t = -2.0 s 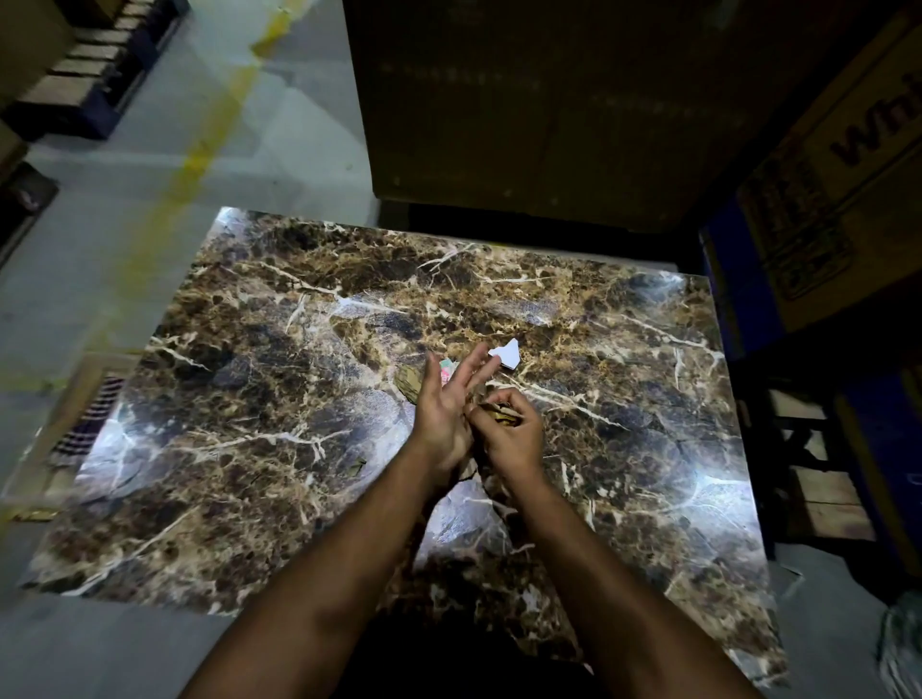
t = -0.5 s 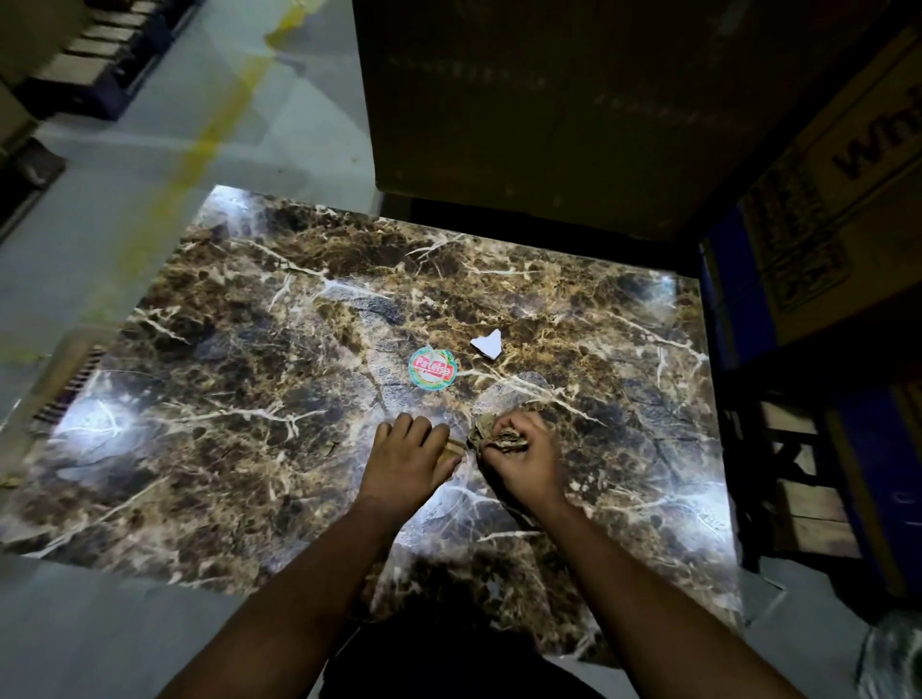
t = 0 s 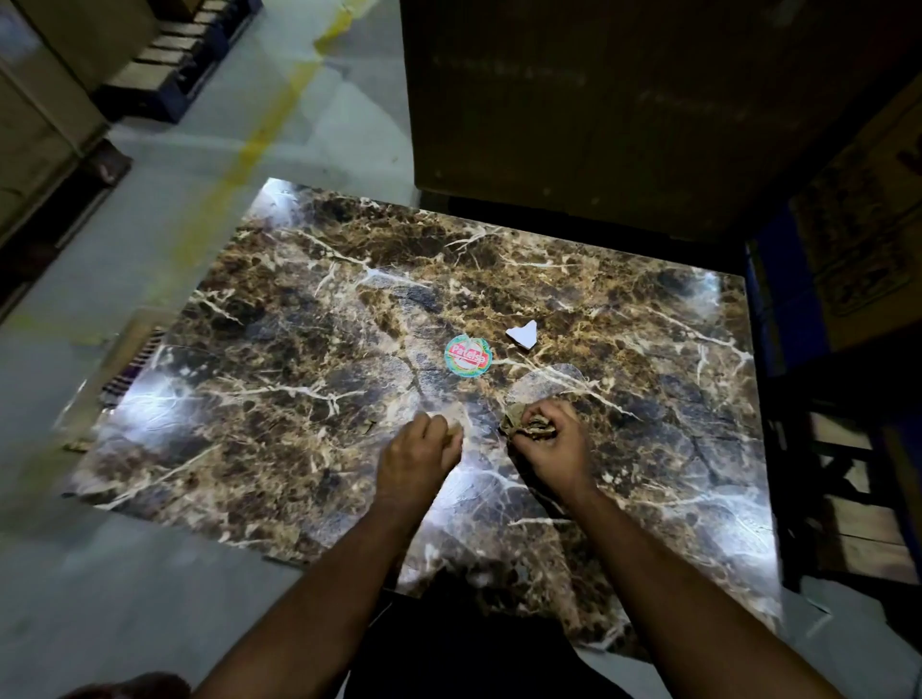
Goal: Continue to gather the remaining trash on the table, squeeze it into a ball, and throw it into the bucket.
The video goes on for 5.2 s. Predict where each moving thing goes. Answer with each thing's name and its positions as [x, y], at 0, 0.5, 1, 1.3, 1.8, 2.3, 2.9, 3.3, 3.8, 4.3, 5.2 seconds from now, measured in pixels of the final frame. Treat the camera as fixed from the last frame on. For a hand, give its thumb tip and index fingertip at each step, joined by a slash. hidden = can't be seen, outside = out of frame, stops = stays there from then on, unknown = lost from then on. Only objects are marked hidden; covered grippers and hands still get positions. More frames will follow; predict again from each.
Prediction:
bunch of brown cardboard scraps: [529, 424] [527, 425] [554, 428] [564, 433] [533, 435] [256, 463] outside outside outside outside hidden
left hand: [455, 432]/[435, 439] [388, 422]/[370, 426] [527, 353]/[524, 310] [528, 351]/[523, 335] [517, 402]/[521, 418] [216, 460]/[229, 443] outside outside outside outside outside
right hand: [516, 437]/[522, 426] [515, 441]/[519, 427] [542, 443]/[548, 430] [553, 447]/[560, 436] [536, 426]/[538, 410] [234, 469]/[225, 454] outside outside outside outside outside

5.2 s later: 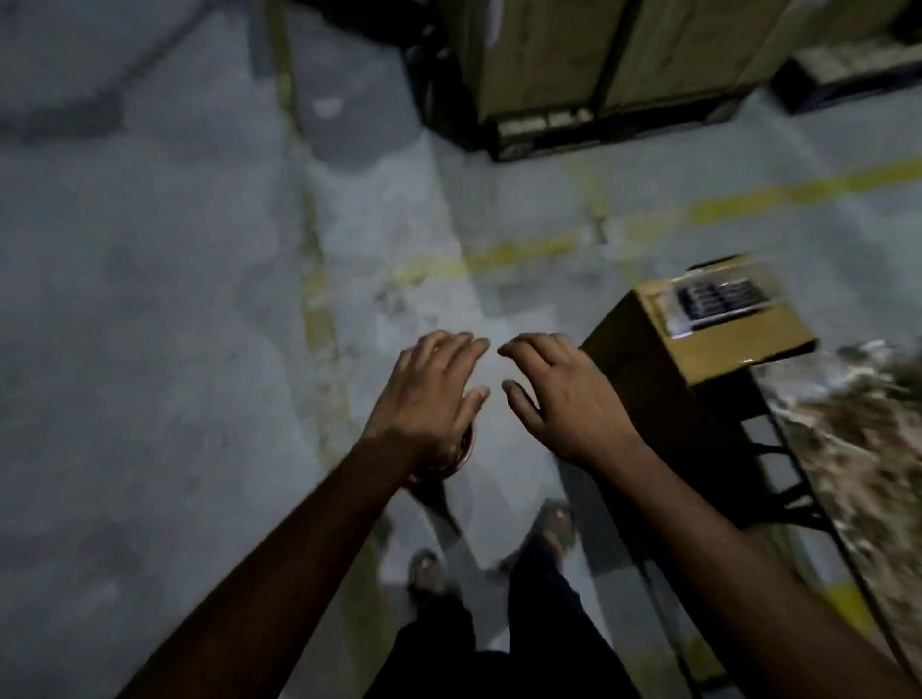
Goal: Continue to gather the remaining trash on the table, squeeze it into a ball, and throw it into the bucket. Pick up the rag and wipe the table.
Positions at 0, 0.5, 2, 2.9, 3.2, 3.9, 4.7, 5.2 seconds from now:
purple checkered rag: [719, 298] [719, 298] [719, 298] [764, 289] [903, 270] outside outside outside
left hand: [486, 384]/[483, 339] outside [868, 253]/[866, 241] [767, 280]/[760, 278] [917, 250]/[918, 254] outside outside outside
right hand: [507, 379]/[506, 349] outside [916, 268]/[917, 262] [821, 277]/[822, 266] outside outside outside outside

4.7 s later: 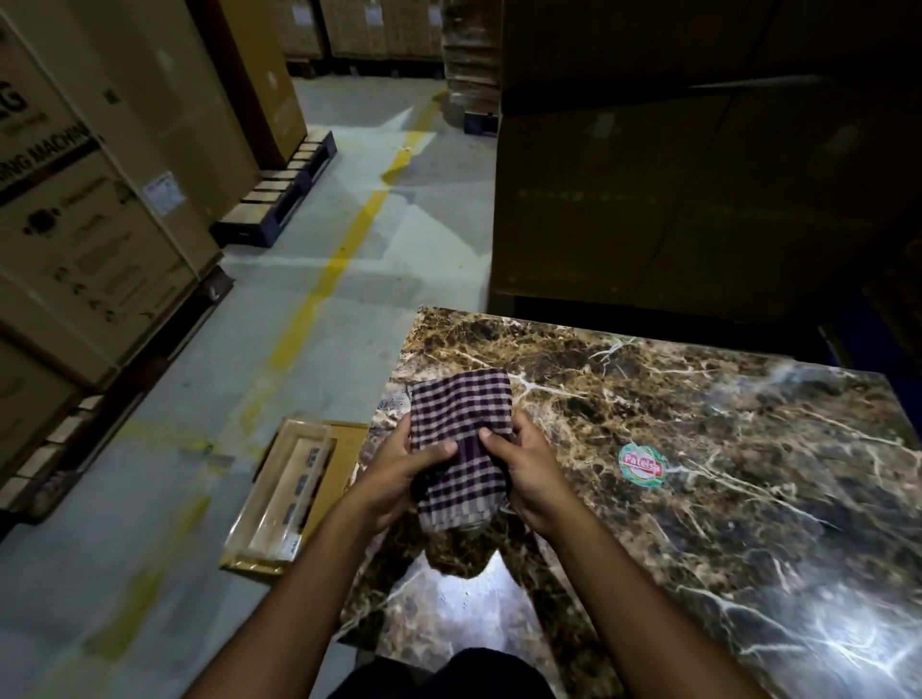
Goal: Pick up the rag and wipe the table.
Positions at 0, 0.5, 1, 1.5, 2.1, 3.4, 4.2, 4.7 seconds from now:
purple checkered rag: [461, 448] [444, 372] [441, 363] [435, 332] [456, 332] [434, 387] [395, 449] [389, 509]
left hand: [459, 446]/[444, 416] [421, 364]/[417, 342] [412, 386]/[418, 364] [412, 347]/[415, 324] [403, 337]/[402, 323] [362, 400]/[376, 393] [321, 460]/[343, 455] [294, 523]/[323, 517]
right hand: [479, 435]/[479, 413] [464, 372]/[480, 354] [446, 370]/[445, 351] [421, 338]/[429, 321] [438, 332]/[450, 312] [414, 385]/[428, 361] [370, 451]/[383, 420] [360, 512]/[379, 474]

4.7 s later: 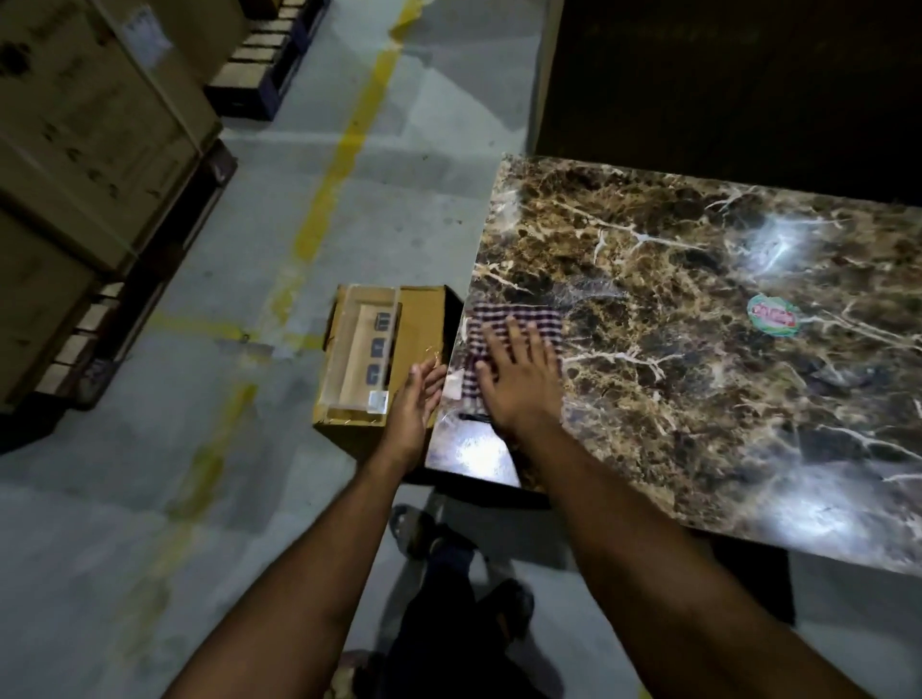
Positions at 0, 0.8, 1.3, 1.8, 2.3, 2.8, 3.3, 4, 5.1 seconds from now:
purple checkered rag: [510, 359] [521, 412] [582, 399] [582, 360] [565, 297] [571, 224] [583, 185] [621, 226] [652, 331]
left hand: [417, 370]/[437, 369] [456, 403]/[464, 385] [500, 393]/[506, 357] [510, 338]/[505, 306] [514, 289]/[512, 258] [527, 234]/[524, 205] [535, 198]/[531, 174] [578, 224]/[574, 200] [563, 334]/[555, 306]
right hand: [482, 362]/[494, 326] [491, 411]/[507, 370] [552, 399]/[570, 362] [553, 360]/[573, 327] [536, 297]/[549, 269] [548, 226]/[552, 201] [563, 183]/[569, 161] [599, 225]/[602, 200] [626, 330]/[637, 297]

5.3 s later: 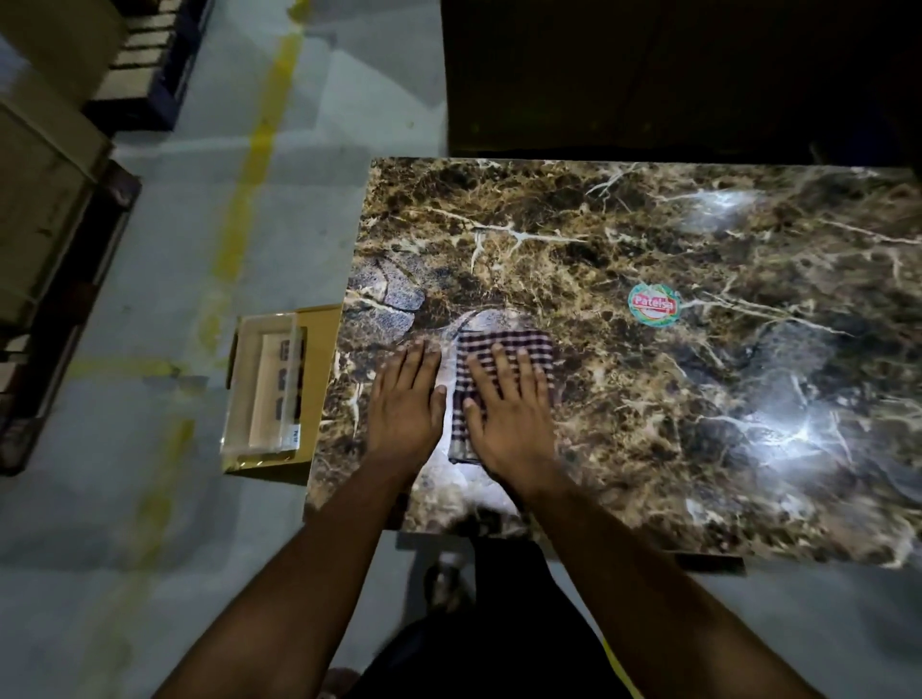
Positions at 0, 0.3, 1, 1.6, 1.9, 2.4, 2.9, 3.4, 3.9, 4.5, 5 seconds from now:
purple checkered rag: [501, 393] [541, 410] [538, 465] [605, 419] [587, 337] [592, 286] [582, 246] [572, 203] [603, 199] [645, 219] [669, 283]
left hand: [439, 384]/[431, 349] [440, 420]/[432, 382] [454, 484]/[461, 439] [503, 418]/[498, 381] [512, 356]/[504, 323] [514, 296]/[507, 268] [512, 245]/[503, 220] [517, 217]/[510, 193] [558, 220]/[554, 188] [587, 255]/[583, 227] [595, 308]/[591, 279]
right hand: [472, 397]/[482, 354] [509, 416]/[521, 372] [503, 467]/[517, 421] [572, 423]/[590, 382] [560, 342]/[570, 308] [566, 290]/[577, 259] [554, 248]/[568, 219] [548, 204]/[556, 175] [578, 203]/[584, 175] [621, 223]/[629, 193] [642, 285]/[649, 253]

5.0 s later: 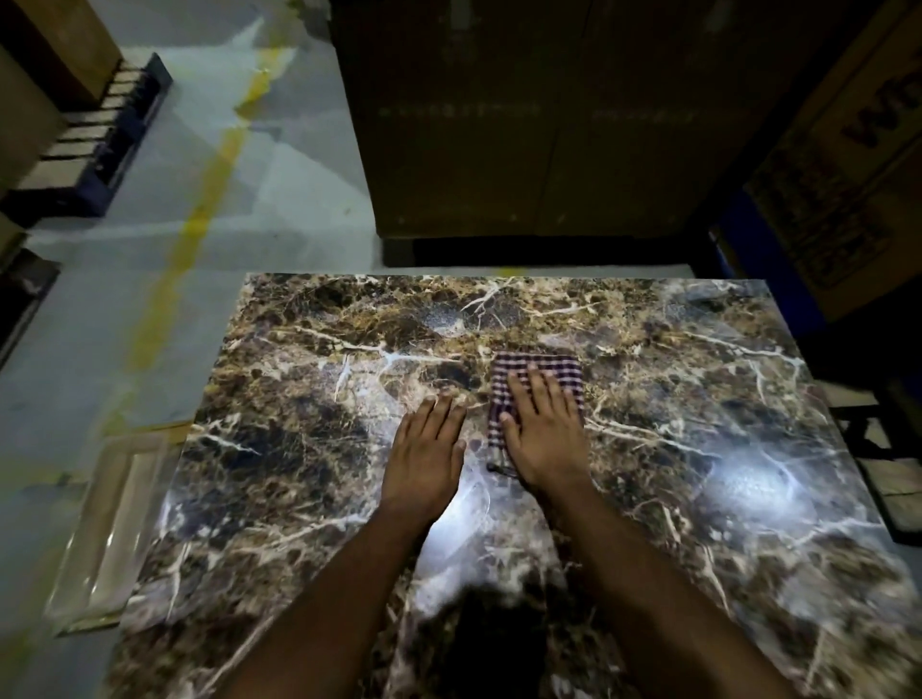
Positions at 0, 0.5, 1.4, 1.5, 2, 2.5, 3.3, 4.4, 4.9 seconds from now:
purple checkered rag: [536, 408] [532, 461] [535, 590] [572, 622] [626, 652] [612, 536] [615, 374] [629, 332] [654, 403]
left hand: [459, 439]/[458, 404] [457, 508]/[456, 466] [442, 635]/[438, 575] [449, 652]/[444, 590] [503, 628]/[494, 572] [515, 508]/[505, 466] [525, 383]/[515, 352] [578, 362]/[569, 332] [586, 435]/[574, 400]
right hand: [508, 412]/[518, 374] [503, 465]/[514, 421] [501, 597]/[517, 538] [536, 633]/[557, 569] [585, 657]/[612, 594] [575, 545]/[592, 496] [588, 378]/[599, 345] [605, 337]/[608, 307] [630, 405]/[630, 369]

